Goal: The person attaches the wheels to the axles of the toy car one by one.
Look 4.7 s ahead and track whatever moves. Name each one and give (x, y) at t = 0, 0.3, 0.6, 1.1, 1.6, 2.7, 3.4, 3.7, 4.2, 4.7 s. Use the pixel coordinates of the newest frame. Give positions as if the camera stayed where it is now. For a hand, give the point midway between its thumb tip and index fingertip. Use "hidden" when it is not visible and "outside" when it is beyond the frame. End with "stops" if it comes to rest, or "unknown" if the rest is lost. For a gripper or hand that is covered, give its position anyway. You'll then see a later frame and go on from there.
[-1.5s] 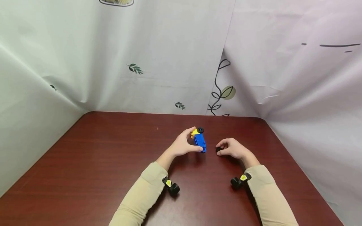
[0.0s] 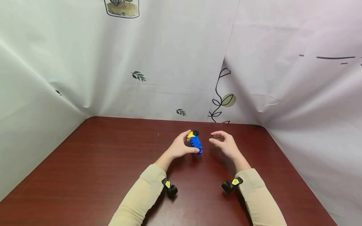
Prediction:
small black toy wheel: (213, 137) (213, 138) (211, 139) (206, 140) (202, 143) (203, 143) (202, 144) (202, 144) (202, 143) (199, 138)
right hand: (209, 138) (210, 140) (209, 141) (204, 142) (200, 142) (200, 142) (198, 143) (198, 142) (199, 142) (200, 140)

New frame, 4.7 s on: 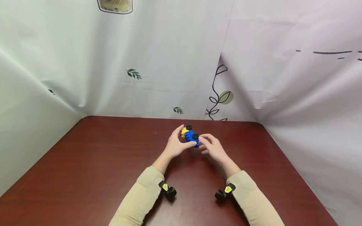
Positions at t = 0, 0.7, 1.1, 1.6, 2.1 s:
small black toy wheel: (196, 136) (194, 131) (198, 128) hidden hidden
left hand: (187, 133) (183, 129) (184, 130) (182, 128) (181, 129)
right hand: (197, 138) (192, 139) (197, 132) (202, 130) (202, 132)

